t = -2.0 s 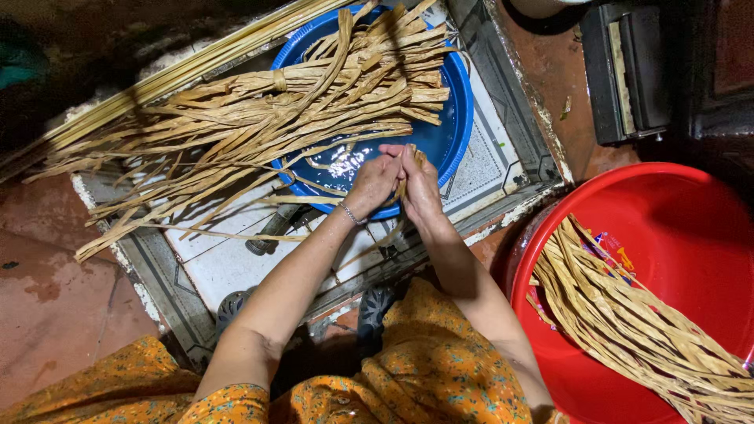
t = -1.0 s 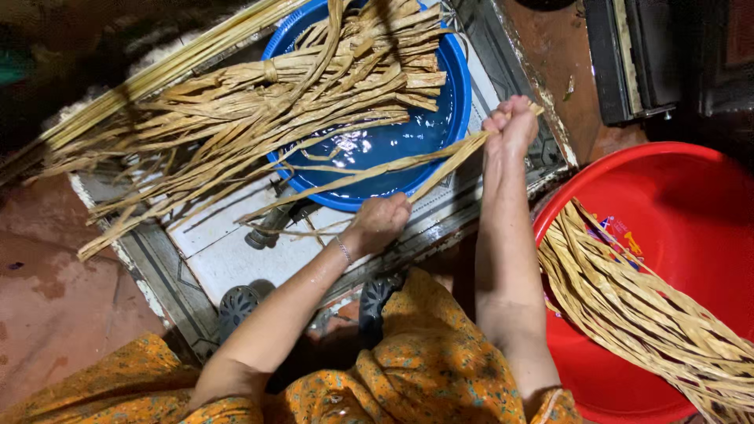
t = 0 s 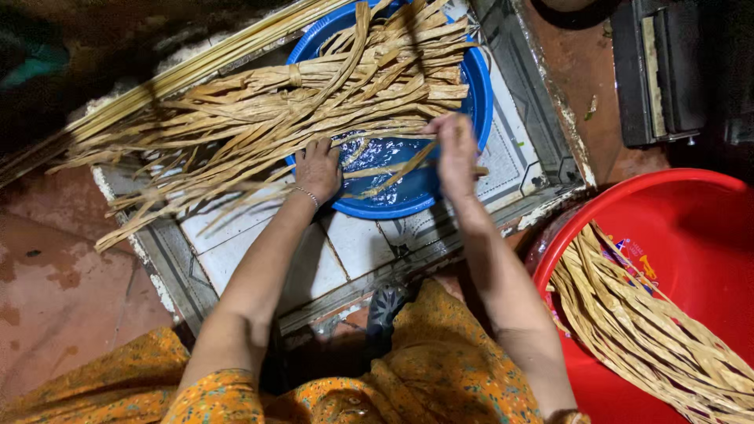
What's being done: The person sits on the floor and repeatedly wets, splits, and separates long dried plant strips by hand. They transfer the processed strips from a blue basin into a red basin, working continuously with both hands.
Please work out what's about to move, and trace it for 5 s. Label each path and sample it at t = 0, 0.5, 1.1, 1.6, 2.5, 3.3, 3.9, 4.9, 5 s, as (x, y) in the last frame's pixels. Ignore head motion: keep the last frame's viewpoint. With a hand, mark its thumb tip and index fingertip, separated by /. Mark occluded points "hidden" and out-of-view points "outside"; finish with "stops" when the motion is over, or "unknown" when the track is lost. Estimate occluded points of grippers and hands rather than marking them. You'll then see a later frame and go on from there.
small bunch of dried plant strips: (412, 165) (418, 181) (409, 165) (418, 181) (487, 161) (437, 168) (418, 162) (424, 167) (426, 169)
left hand: (339, 169)/(338, 150) (340, 153)/(339, 155) (382, 177)/(378, 161) (415, 164)/(414, 170) (355, 213)/(350, 220) (351, 165)/(350, 146) (361, 198)/(361, 169) (415, 159)/(411, 159) (414, 167)/(415, 169)
right hand: (449, 117)/(437, 122) (409, 138)/(404, 143) (412, 142)/(413, 142) (428, 141)/(414, 146) (646, 122)/(631, 123) (388, 162)/(386, 165) (423, 131)/(417, 133) (423, 145)/(409, 146) (432, 139)/(416, 143)

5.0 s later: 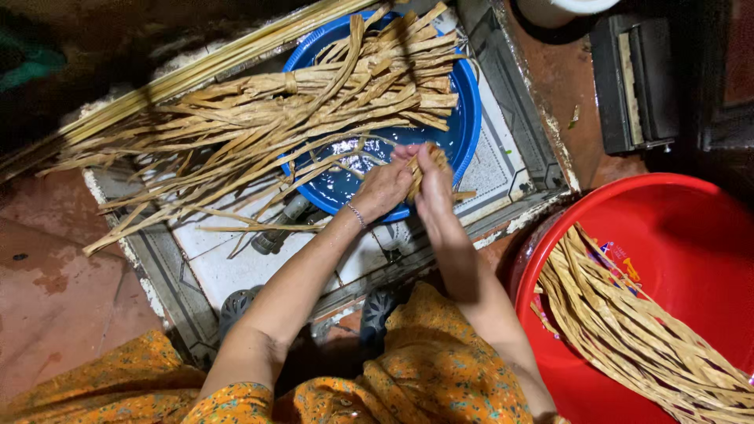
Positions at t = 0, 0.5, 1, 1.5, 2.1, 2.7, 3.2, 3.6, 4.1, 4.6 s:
small bunch of dried plant strips: (417, 174) (435, 169) (469, 160) (490, 152) (473, 141) (423, 176) (410, 165) (413, 171) (438, 159) (469, 154)
left hand: (406, 172)/(407, 174) (415, 192)/(412, 205) (394, 235)/(388, 234) (366, 236)/(373, 231) (321, 186)/(324, 169) (331, 170)/(328, 172) (356, 196)/(357, 191) (404, 155)/(408, 145) (425, 166)/(416, 170) (361, 226)/(354, 239)
right hand: (423, 145)/(408, 149) (486, 113)/(477, 115) (571, 109)/(562, 106) (626, 107)/(626, 100) (598, 96)/(579, 92) (416, 154)/(418, 152) (419, 139)/(413, 133) (409, 149)/(395, 143) (481, 117)/(466, 121) (595, 118)/(591, 118)

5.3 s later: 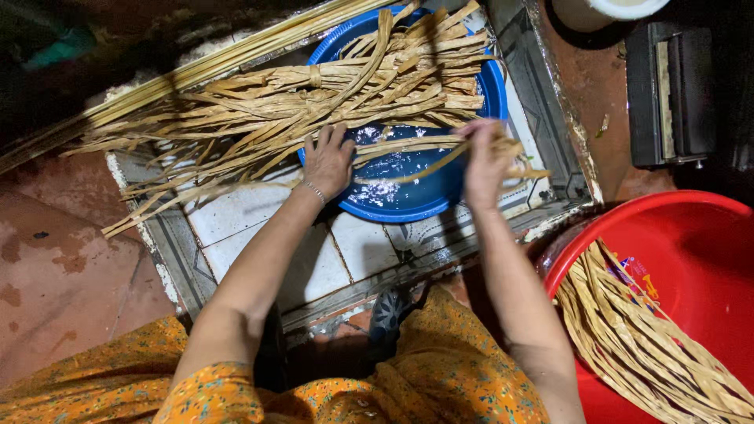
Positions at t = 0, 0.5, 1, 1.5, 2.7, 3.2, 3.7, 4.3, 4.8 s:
small bunch of dried plant strips: (448, 144) (467, 158) (455, 161) (458, 161) (460, 153) (467, 161) (455, 158) (454, 163) (469, 160)
left hand: (348, 166)/(350, 146) (372, 170)/(374, 146) (401, 191)/(393, 180) (445, 166)/(445, 162) (344, 155)/(342, 136) (348, 145)/(351, 125) (379, 189)/(378, 184) (443, 152)/(443, 154) (468, 167)/(455, 173)
right hand: (487, 127)/(468, 134) (451, 146)/(449, 143) (457, 143)/(461, 139) (478, 134)/(473, 136) (485, 129)/(477, 127) (444, 151)/(445, 149) (464, 140)/(466, 135) (454, 145)/(441, 134) (488, 133)/(478, 137)

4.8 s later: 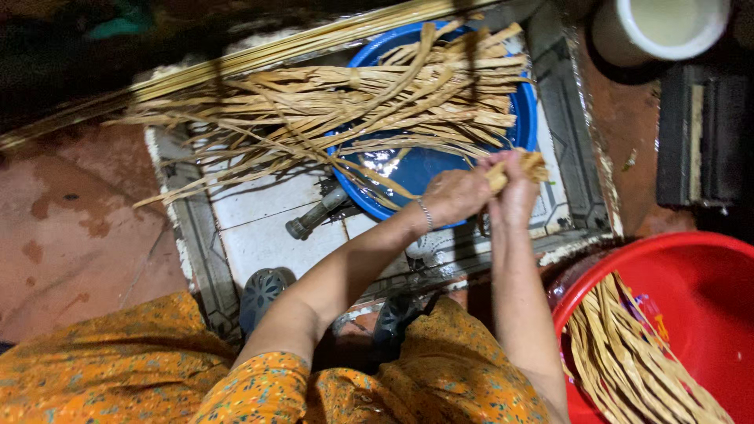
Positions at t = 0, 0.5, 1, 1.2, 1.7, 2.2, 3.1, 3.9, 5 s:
small bunch of dried plant strips: (495, 177) (519, 187) (530, 188) (542, 181) (558, 172) (488, 169) (500, 171) (492, 176) (555, 179)
left hand: (493, 183)/(479, 188) (508, 209)/(501, 203) (476, 232)/(471, 225) (445, 238)/(435, 236) (368, 201)/(361, 200) (387, 196)/(375, 190) (403, 131)/(400, 128) (477, 165)/(474, 161) (406, 228)/(399, 230)
right hand: (517, 152)/(506, 156) (603, 153)/(589, 158) (663, 151)/(644, 159) (685, 147)/(666, 158) outside/(741, 155) (468, 160)/(469, 157) (482, 155)/(470, 154) (486, 157)/(470, 147) (693, 172)/(681, 173)

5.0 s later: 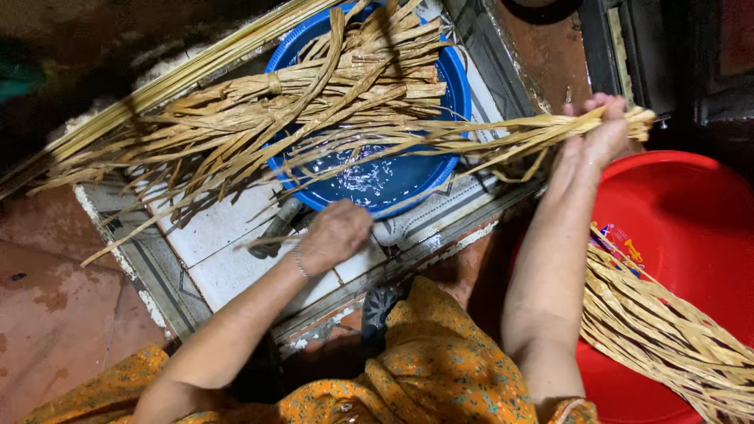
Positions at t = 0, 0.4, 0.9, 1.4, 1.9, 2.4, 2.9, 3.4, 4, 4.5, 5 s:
small bunch of dried plant strips: (495, 135) (513, 134) (433, 141) (444, 143) (445, 135) (424, 155) (404, 153) (422, 139) (447, 139) (465, 131) (492, 136)
left hand: (363, 221)/(357, 225) (311, 194)/(311, 182) (327, 167)/(327, 152) (343, 135)/(339, 111) (376, 187)/(378, 171) (401, 148)/(401, 142) (380, 142)/(385, 159) (395, 144)/(395, 135) (409, 172)/(403, 175) (385, 202)/(377, 204) (337, 225)/(336, 226)
right hand: (624, 95)/(613, 99) (714, 94)/(682, 101) (409, 131)/(403, 138) (408, 142)/(414, 138) (446, 112)/(442, 99) (409, 137)/(396, 128) (393, 141)/(376, 137) (409, 116)/(407, 115) (476, 93)/(471, 94) (551, 72)/(544, 76) (613, 77)/(614, 79)

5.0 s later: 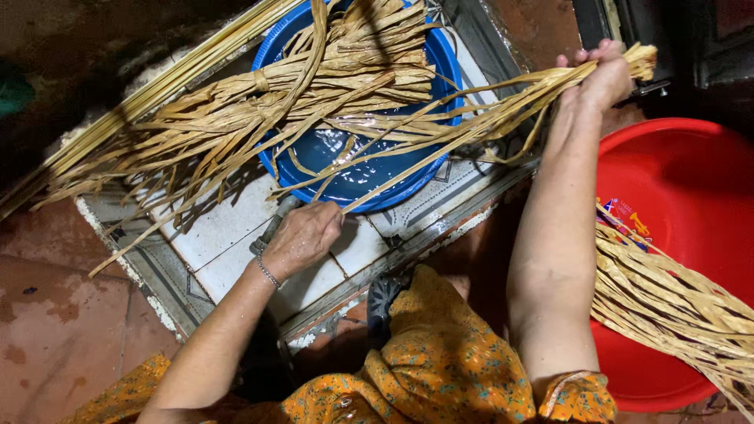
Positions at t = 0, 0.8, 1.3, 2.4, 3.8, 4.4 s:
small bunch of dried plant strips: (483, 118) (511, 110) (437, 121) (505, 113) (433, 127) (440, 120)
left hand: (332, 219)/(331, 221) (326, 189)/(318, 185) (354, 152)/(353, 154) (327, 158)/(328, 159) (389, 145)/(383, 144) (329, 146)/(325, 131)
right hand: (607, 47)/(608, 48) (738, 5)/(717, 12) (428, 103)/(425, 104) (670, 65)/(677, 48) (458, 86)/(456, 89) (425, 108)/(436, 83)

